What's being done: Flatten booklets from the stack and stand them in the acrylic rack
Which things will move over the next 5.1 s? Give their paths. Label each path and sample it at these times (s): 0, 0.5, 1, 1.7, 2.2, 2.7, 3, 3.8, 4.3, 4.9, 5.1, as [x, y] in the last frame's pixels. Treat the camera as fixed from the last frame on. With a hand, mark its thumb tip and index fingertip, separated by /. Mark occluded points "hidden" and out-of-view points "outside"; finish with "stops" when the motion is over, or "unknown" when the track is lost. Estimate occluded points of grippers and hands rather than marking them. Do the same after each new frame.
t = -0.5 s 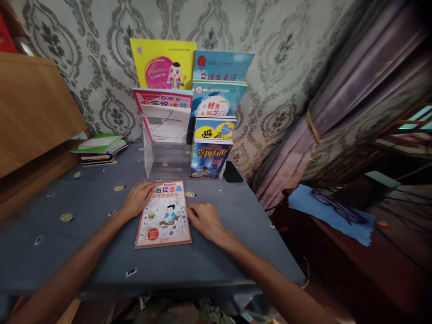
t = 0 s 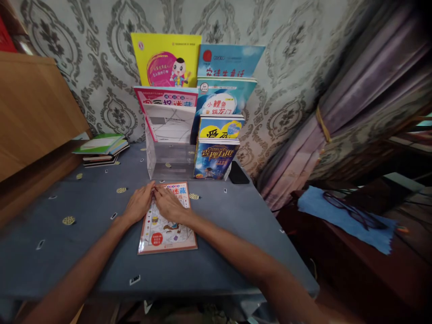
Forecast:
orange-bordered picture puzzle booklet: [168, 216] [168, 217] [167, 217] [169, 214] [169, 214] [167, 217] [167, 216] [168, 216] [156, 211] [142, 210] [144, 210]
left hand: [150, 194]/[154, 183] [152, 195]/[158, 188] [164, 198]/[168, 190] [185, 232]/[196, 225] [187, 248]/[198, 240] [157, 196]/[160, 188] [148, 215]/[155, 206] [175, 261]/[187, 248] [190, 248]/[184, 243] [169, 219]/[168, 211] [172, 210]/[167, 206]
right hand: [157, 200]/[152, 191] [184, 195]/[178, 187] [183, 195]/[178, 187] [183, 195]/[178, 187] [182, 196]/[178, 187] [182, 196]/[179, 187] [182, 196]/[178, 188] [182, 196]/[178, 187] [182, 198]/[178, 191] [180, 203]/[171, 197] [182, 195]/[174, 189]

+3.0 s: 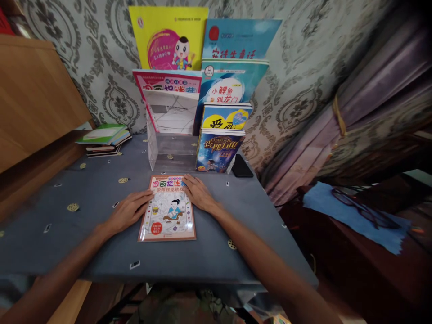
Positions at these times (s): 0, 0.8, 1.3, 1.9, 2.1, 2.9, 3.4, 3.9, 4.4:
orange-bordered picture puzzle booklet: [168, 207] [168, 206] [157, 202] [143, 200] [145, 200] [144, 200] [145, 199] [144, 201] [144, 205]
left hand: [149, 205]/[156, 196] [174, 249]/[187, 237] [190, 238]/[183, 233] [170, 209]/[169, 201] [173, 201]/[168, 197] [168, 195]/[165, 200] [170, 199]/[167, 199] [171, 204]/[167, 203] [175, 216]/[170, 214]
right hand: [184, 188]/[180, 179] [183, 188]/[180, 179] [183, 189]/[179, 182] [180, 194]/[172, 188] [183, 186]/[175, 181] [189, 179]/[183, 174] [184, 186]/[177, 181] [180, 191]/[173, 186] [180, 195]/[174, 190]

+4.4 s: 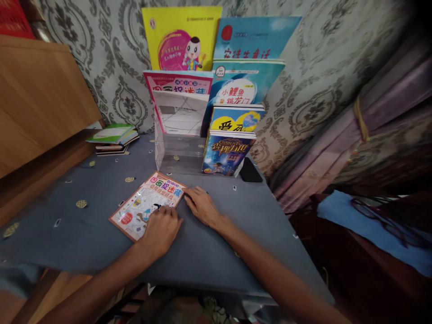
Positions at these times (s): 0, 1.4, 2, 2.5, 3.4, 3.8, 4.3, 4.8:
orange-bordered picture puzzle booklet: [149, 205] [150, 199] [151, 199] [150, 199] [158, 202] [174, 209] stops
left hand: [179, 218]/[174, 216] [156, 233]/[163, 219] [153, 218]/[155, 224] [153, 227]/[157, 229] [150, 198]/[151, 185] [162, 199]/[164, 196] [166, 190]/[169, 182] [166, 191]/[170, 181]
right hand: [185, 197]/[179, 192] [178, 190]/[174, 182] [173, 201]/[169, 199] [160, 221]/[159, 217] [159, 229]/[164, 232] [171, 207]/[168, 199] [180, 191]/[183, 180] [181, 205]/[184, 190]

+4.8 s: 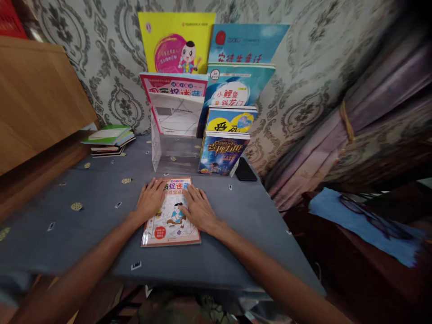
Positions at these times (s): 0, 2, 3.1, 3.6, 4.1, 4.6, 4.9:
orange-bordered picture puzzle booklet: [171, 211] [174, 175] [179, 183] [177, 190] [178, 185] [176, 178] [175, 176]
left hand: [163, 191]/[167, 182] [146, 154]/[161, 160] [167, 185]/[165, 178] [171, 186]/[164, 171] [167, 186]/[162, 173] [166, 182]/[159, 174] [165, 180]/[156, 176]
right hand: [179, 206]/[182, 190] [190, 190]/[200, 167] [197, 194]/[196, 186] [198, 196]/[198, 182] [198, 194]/[195, 184] [198, 194]/[196, 182] [201, 189]/[195, 179]

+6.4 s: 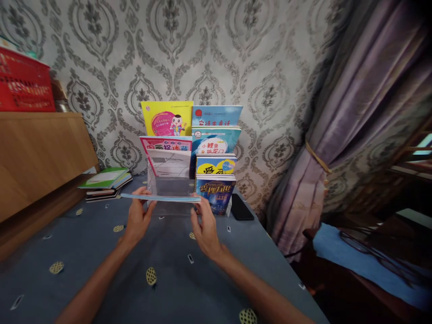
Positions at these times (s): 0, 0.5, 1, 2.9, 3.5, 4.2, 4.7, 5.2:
orange-bordered picture puzzle booklet: [165, 200] [162, 161] [164, 147] [168, 155] stops
left hand: [154, 200]/[148, 190] [154, 165]/[144, 156] [158, 154]/[145, 143] [156, 156]/[150, 149] [154, 153]/[152, 151] stops
right hand: [194, 210]/[190, 194] [195, 178]/[191, 158] [194, 162]/[191, 146] unknown

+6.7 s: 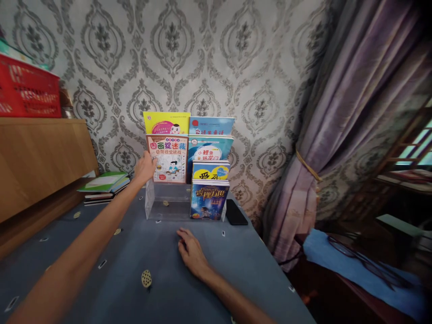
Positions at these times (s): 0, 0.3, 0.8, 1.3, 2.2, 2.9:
left hand: [155, 159]/[150, 156] [155, 159]/[151, 156] [156, 158]/[150, 157] [156, 159]/[150, 158] [156, 162]/[149, 159] [111, 192]/[111, 182]

